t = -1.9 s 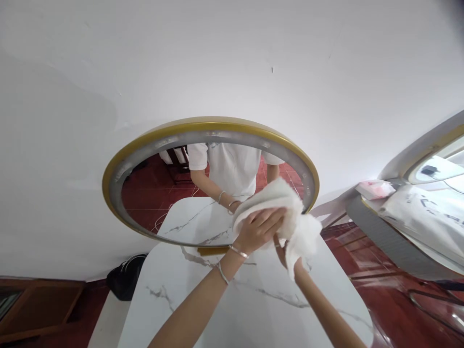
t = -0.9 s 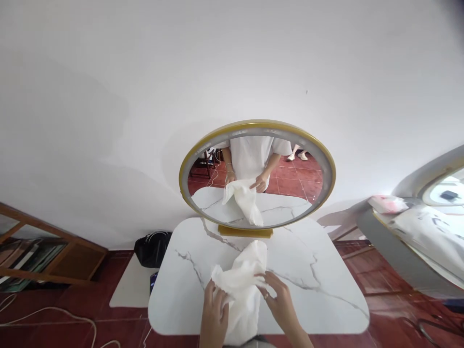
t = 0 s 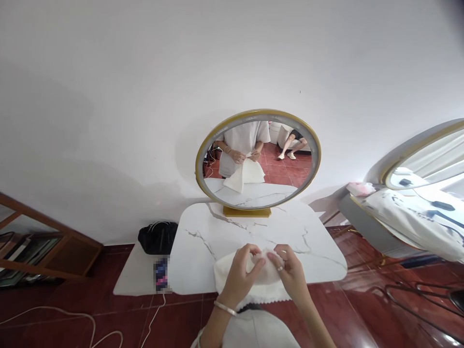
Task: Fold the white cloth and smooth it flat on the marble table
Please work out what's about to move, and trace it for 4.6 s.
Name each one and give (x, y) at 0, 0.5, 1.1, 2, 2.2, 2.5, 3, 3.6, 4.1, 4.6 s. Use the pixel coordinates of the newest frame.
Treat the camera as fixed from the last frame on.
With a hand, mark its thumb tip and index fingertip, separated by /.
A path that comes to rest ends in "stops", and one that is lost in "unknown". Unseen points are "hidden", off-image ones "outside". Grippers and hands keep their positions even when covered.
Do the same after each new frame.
white cloth: (257, 275) (258, 278) (260, 281) (260, 265) (257, 266) (256, 267) (287, 254) (349, 239) (357, 261) (306, 251)
left hand: (262, 260)/(260, 258) (265, 265)/(262, 265) (250, 277)/(244, 284) (207, 257)/(207, 261) (202, 260)/(204, 262) (195, 259)/(197, 264) (233, 245)/(239, 243) (295, 239)/(295, 241) (304, 231)/(303, 236) (288, 255)/(284, 247)
right hand: (270, 255)/(272, 257) (270, 254)/(267, 259) (286, 247)/(285, 249) (320, 234)/(323, 233) (322, 237)/(331, 236) (328, 243)/(339, 243) (360, 250)/(370, 246) (416, 245)/(422, 244) (395, 229)/(393, 226) (324, 247)/(321, 240)

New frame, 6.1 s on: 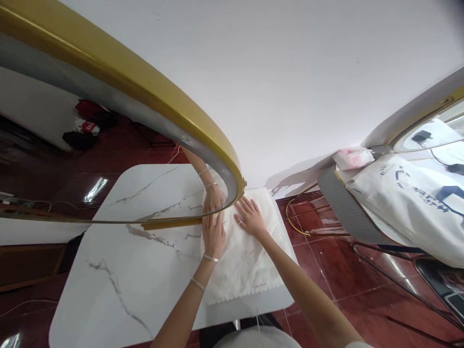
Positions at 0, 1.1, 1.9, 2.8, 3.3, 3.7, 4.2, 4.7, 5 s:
white cloth: (242, 249) (244, 236) (249, 221) (250, 223) (243, 255) (230, 263) (220, 273) (202, 276) (180, 281)
right hand: (236, 214)/(234, 202) (243, 198)/(241, 189) (255, 202)/(257, 191) (259, 227)/(261, 211) (252, 265)/(255, 247) (241, 270)/(243, 252) (232, 277)/(232, 258) (216, 285)/(216, 263) (194, 290)/(195, 268)

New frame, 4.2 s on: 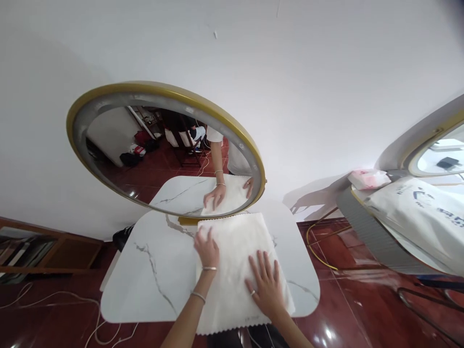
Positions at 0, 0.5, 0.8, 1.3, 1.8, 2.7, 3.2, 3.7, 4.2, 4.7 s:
white cloth: (239, 271) (223, 271) (204, 271) (184, 269) (178, 270) (162, 257) (166, 246) (171, 241) (158, 258) (181, 279)
left hand: (215, 240)/(218, 229) (250, 234)/(252, 221) (231, 236)/(232, 221) (220, 239)/(228, 228) (218, 243)/(220, 225) (173, 229)/(171, 217) (169, 225)/(164, 215) (170, 223)/(166, 212) (143, 270)/(138, 255) (169, 287)/(165, 266)
right hand: (250, 277)/(251, 257) (235, 282)/(237, 259) (215, 284)/(217, 262) (194, 283)/(200, 261) (188, 283)/(193, 262) (174, 238)/(179, 223) (175, 225)/(181, 214) (180, 217)/(185, 209) (147, 266)/(148, 251) (174, 303)/(171, 279)

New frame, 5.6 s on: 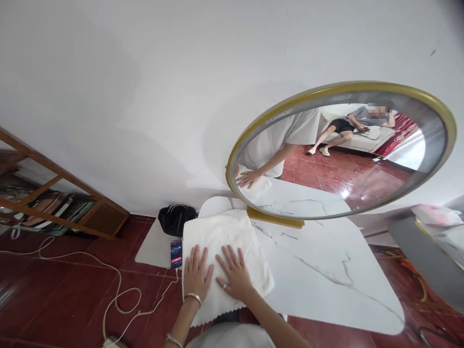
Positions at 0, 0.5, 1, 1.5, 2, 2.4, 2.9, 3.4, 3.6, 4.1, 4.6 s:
white cloth: (225, 261) (224, 264) (221, 261) (238, 262) (257, 266) (256, 265) (258, 267) (258, 260) (256, 266) (257, 255) (306, 158)
left hand: (208, 265)/(206, 248) (209, 263)/(206, 247) (207, 260)/(205, 244) (224, 261)/(221, 244) (240, 262)/(241, 245) (239, 261)/(240, 245) (239, 261)/(241, 244) (237, 246)/(233, 232) (237, 227)/(238, 223) (265, 243)/(285, 251) (300, 97)/(307, 94)
right hand: (218, 279)/(216, 256) (219, 277)/(216, 257) (216, 274)/(213, 254) (233, 274)/(231, 256) (248, 277)/(247, 260) (248, 277)/(247, 260) (252, 272)/(249, 257) (252, 272)/(249, 257) (251, 272)/(250, 257) (255, 255)/(250, 245) (381, 170)/(352, 145)

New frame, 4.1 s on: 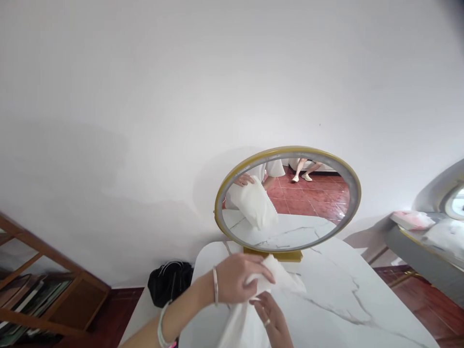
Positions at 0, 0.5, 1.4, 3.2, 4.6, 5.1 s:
white cloth: (257, 300) (271, 195) (259, 212) (273, 186) hidden (262, 204)
left hand: (256, 279)/(276, 283) (253, 158)/(258, 155) (213, 196)/(213, 210) (221, 196)/(217, 187) unknown
right hand: (258, 303)/(253, 293) (320, 196)/(300, 180) unknown

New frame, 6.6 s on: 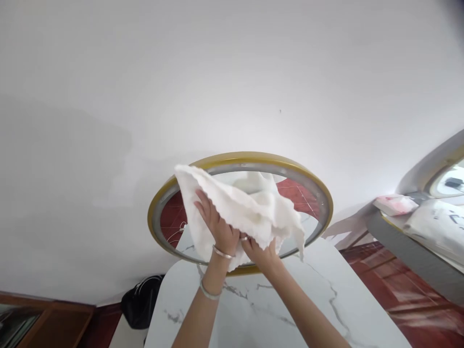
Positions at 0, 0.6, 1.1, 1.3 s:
white cloth: (236, 213) (300, 267) (286, 324) (285, 345)
left hand: (236, 212)/(213, 199) (289, 273)/(304, 259) outside/(262, 335) outside

